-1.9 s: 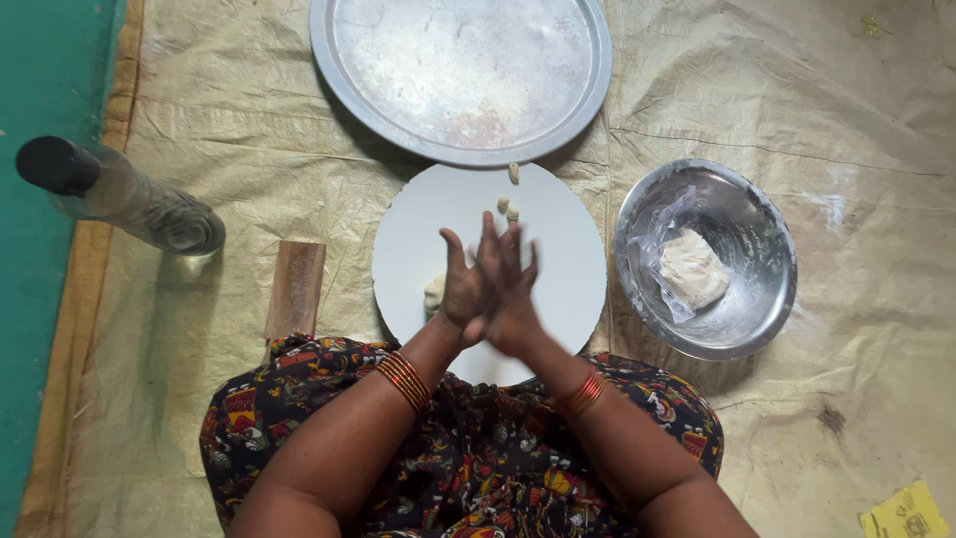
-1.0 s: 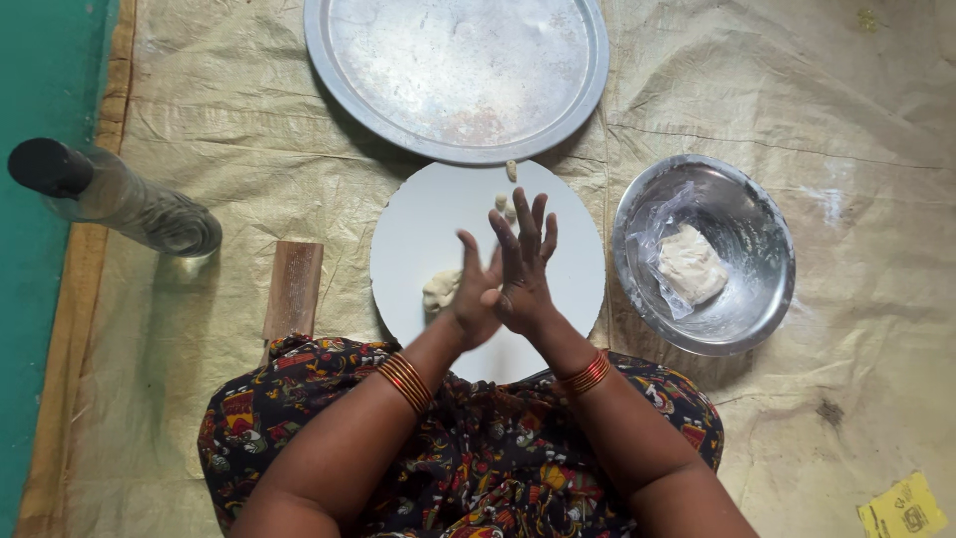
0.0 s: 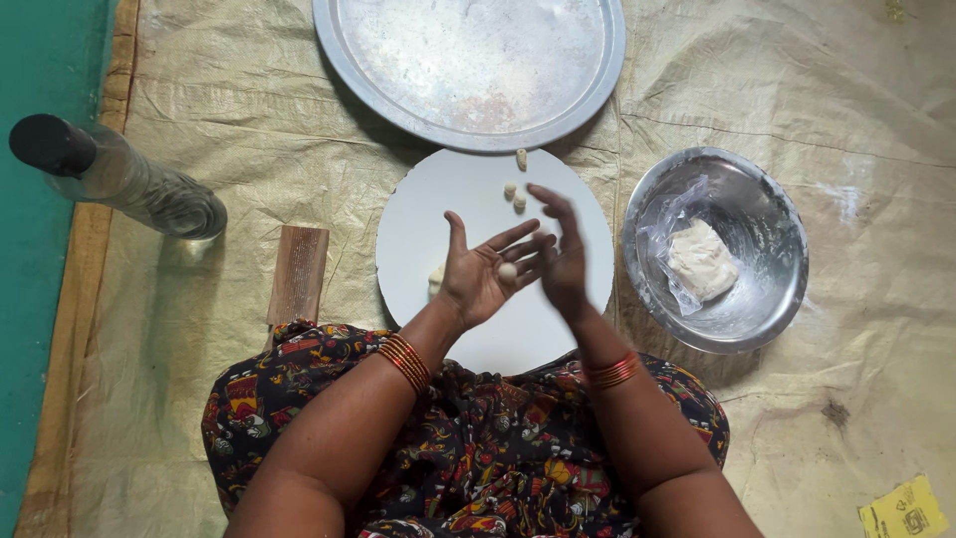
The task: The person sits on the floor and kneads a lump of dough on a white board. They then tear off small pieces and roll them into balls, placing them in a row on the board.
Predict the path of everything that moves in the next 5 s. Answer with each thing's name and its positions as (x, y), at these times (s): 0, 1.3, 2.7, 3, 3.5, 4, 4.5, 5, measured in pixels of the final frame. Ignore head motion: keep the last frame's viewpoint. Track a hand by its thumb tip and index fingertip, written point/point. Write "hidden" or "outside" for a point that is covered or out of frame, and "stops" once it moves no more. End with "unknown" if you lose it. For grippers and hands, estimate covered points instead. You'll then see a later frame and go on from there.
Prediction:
small dough ball: (508, 272) hidden (501, 226) (505, 235) (509, 235) (521, 223) (533, 212) (533, 212)
large lump of dough: (448, 279) (448, 279) (448, 279) (448, 279) (448, 279) (448, 279) (460, 270) (467, 264)
left hand: (441, 212)/(537, 225) (512, 236)/(517, 234) (501, 226)/(506, 211) (499, 228)/(501, 215) (503, 224)/(495, 199) (509, 243)/(494, 221) (490, 309)/(496, 239) (494, 265)/(488, 249)
right hand: (531, 240)/(532, 198) (518, 251)/(517, 234) (495, 259)/(494, 245) (508, 244)/(510, 218) (503, 246)/(512, 219) (549, 240)/(540, 226) (492, 284)/(498, 269) (499, 262)/(499, 256)

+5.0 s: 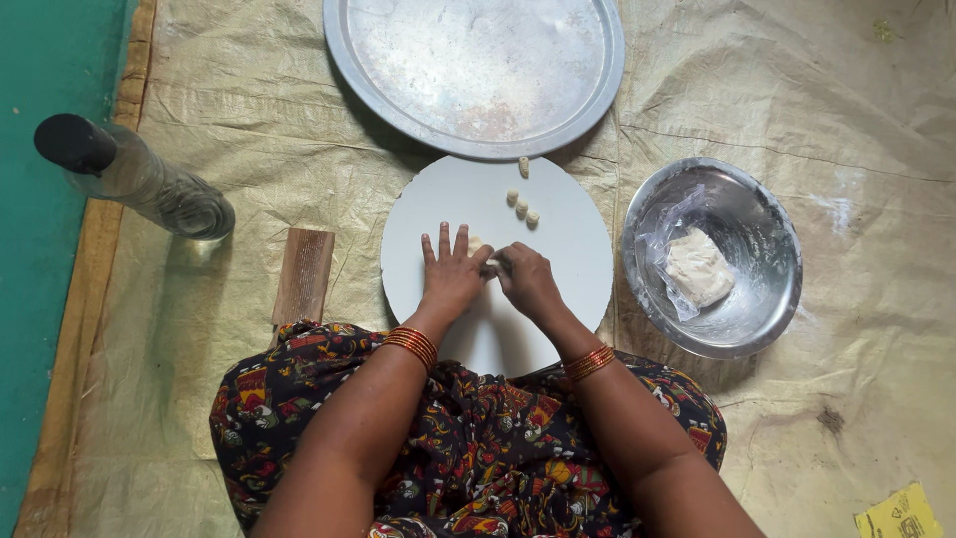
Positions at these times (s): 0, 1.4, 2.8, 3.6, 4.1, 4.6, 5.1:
small dough ball: (493, 263) (512, 242) (518, 232) hidden hidden hidden hidden
left hand: (491, 270)/(486, 255) (507, 231)/(512, 231) (492, 236)/(512, 223) (473, 244)/(504, 230) (453, 238)/(516, 215) (462, 226)/(507, 212) (431, 216)/(481, 204)
right hand: (497, 266)/(496, 261) (513, 245)/(514, 234) (517, 242)/(515, 233) (508, 285)/(531, 209) (483, 306)/(495, 225) (490, 326)/(489, 245) (465, 333)/(473, 253)

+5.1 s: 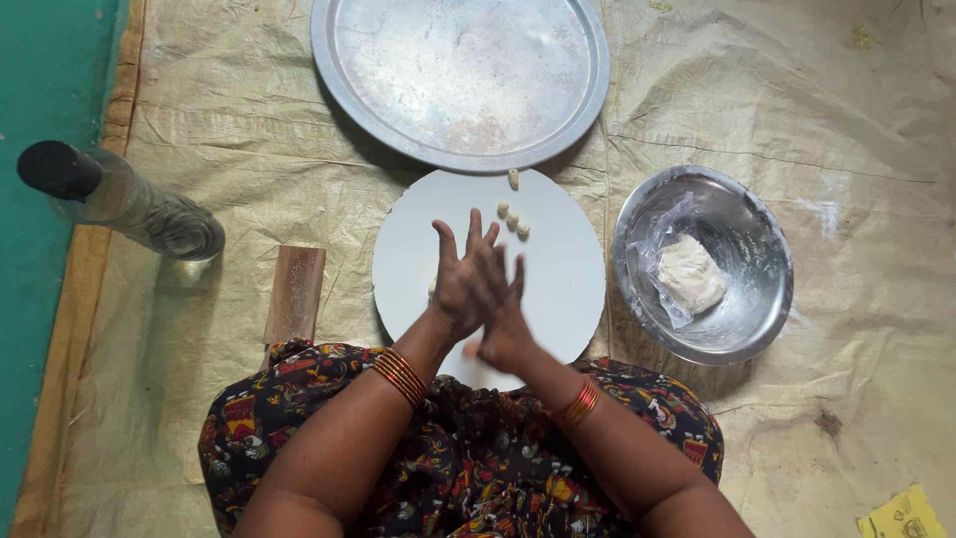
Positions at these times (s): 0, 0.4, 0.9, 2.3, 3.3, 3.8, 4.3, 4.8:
small dough ball: hidden hidden (500, 267) (541, 235) stops
small dough ball: hidden hidden hidden hidden (521, 237) (517, 249) (504, 249) (506, 260)
left hand: (424, 229)/(475, 214) (440, 240)/(486, 228) (438, 219)/(518, 221) (483, 305)/(480, 257) (486, 277)/(479, 244) (509, 245)/(515, 241) (498, 245)/(498, 220) (505, 256)/(501, 254)
right hand: (461, 345)/(466, 265) (472, 349)/(466, 268) (527, 250)/(527, 222) (486, 280)/(490, 265) (523, 248)/(515, 236) (511, 257)/(519, 252) (506, 257)/(507, 242) (501, 271)/(506, 263)

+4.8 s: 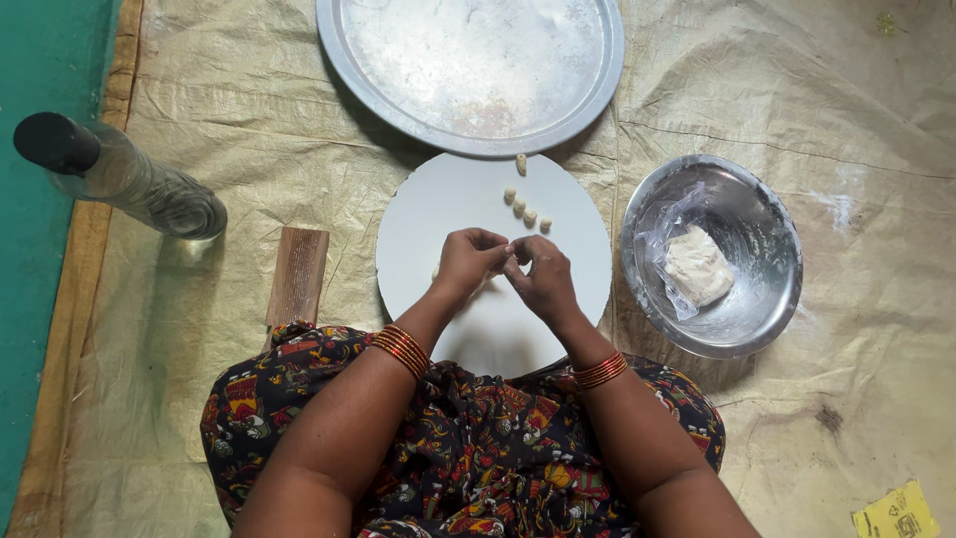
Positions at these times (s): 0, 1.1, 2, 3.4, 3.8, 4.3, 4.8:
left hand: (511, 247)/(506, 245) (486, 253)/(501, 212) (480, 281)/(505, 208) (487, 230)/(536, 229) (471, 213)/(523, 236) (517, 242)/(523, 241) (514, 245)/(515, 241)
right hand: (506, 262)/(511, 254) (504, 250)/(503, 240) (492, 305)/(491, 232) (467, 293)/(476, 238) (550, 234)/(543, 222) (517, 257)/(517, 239) (517, 255)/(520, 243)

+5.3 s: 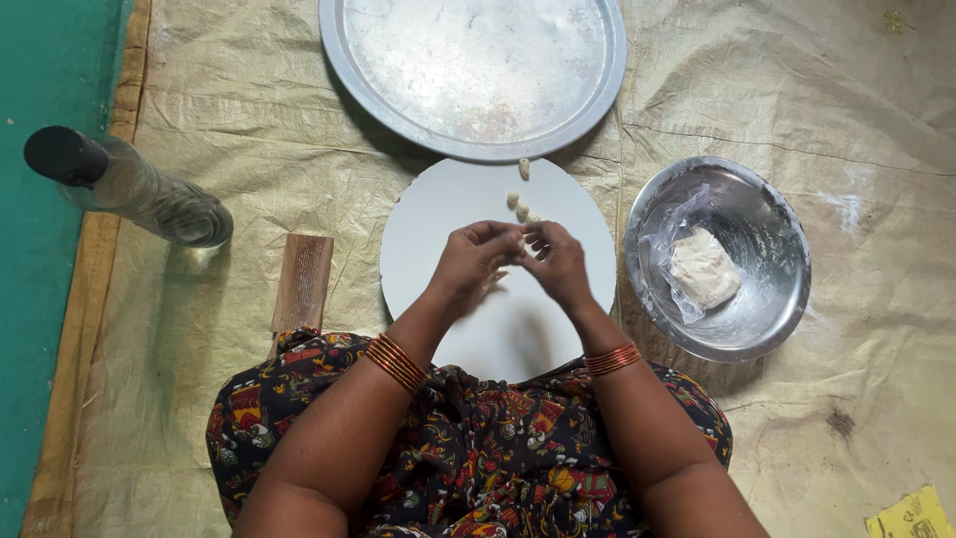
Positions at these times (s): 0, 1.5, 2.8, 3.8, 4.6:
left hand: (512, 240)/(516, 238) (498, 231)/(495, 209) (514, 240)/(517, 229) (507, 233)/(510, 233) (516, 236)/(521, 233)

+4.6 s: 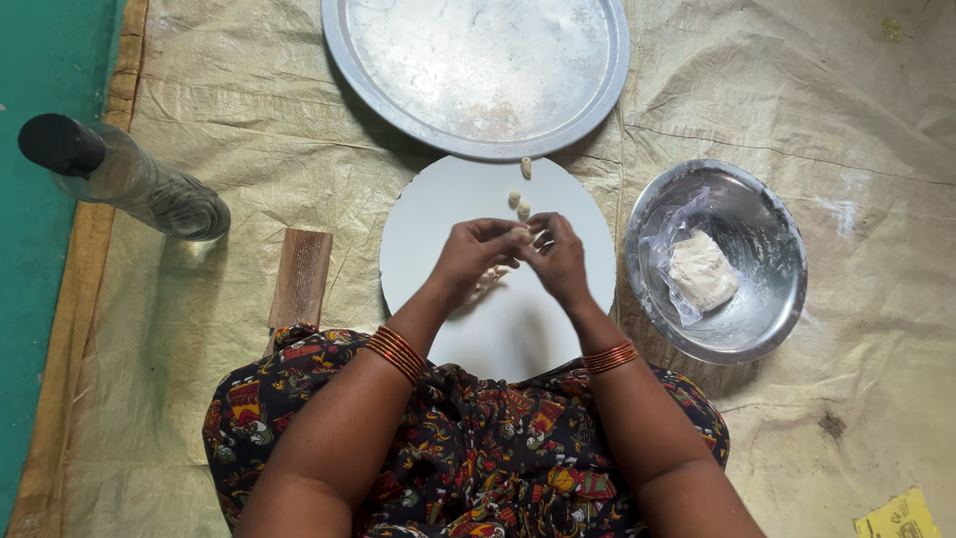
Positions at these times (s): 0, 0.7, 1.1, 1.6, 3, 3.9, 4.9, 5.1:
small dough ball: (520, 235) (505, 230) (508, 233) hidden (510, 225) (506, 238) (544, 228) (551, 226)
left hand: (517, 236)/(522, 233) (503, 229)/(505, 209) (506, 235)/(510, 221) (511, 234)/(512, 229) (501, 226)/(510, 219) (501, 237)/(490, 205) (501, 227)/(503, 219) (506, 235)/(510, 224)
right hand: (519, 243)/(529, 231) (531, 233)/(528, 222) (506, 249)/(512, 222) (517, 240)/(513, 228) (487, 279)/(477, 271) (506, 245)/(509, 228) (558, 240)/(555, 232) (548, 227)/(553, 218)

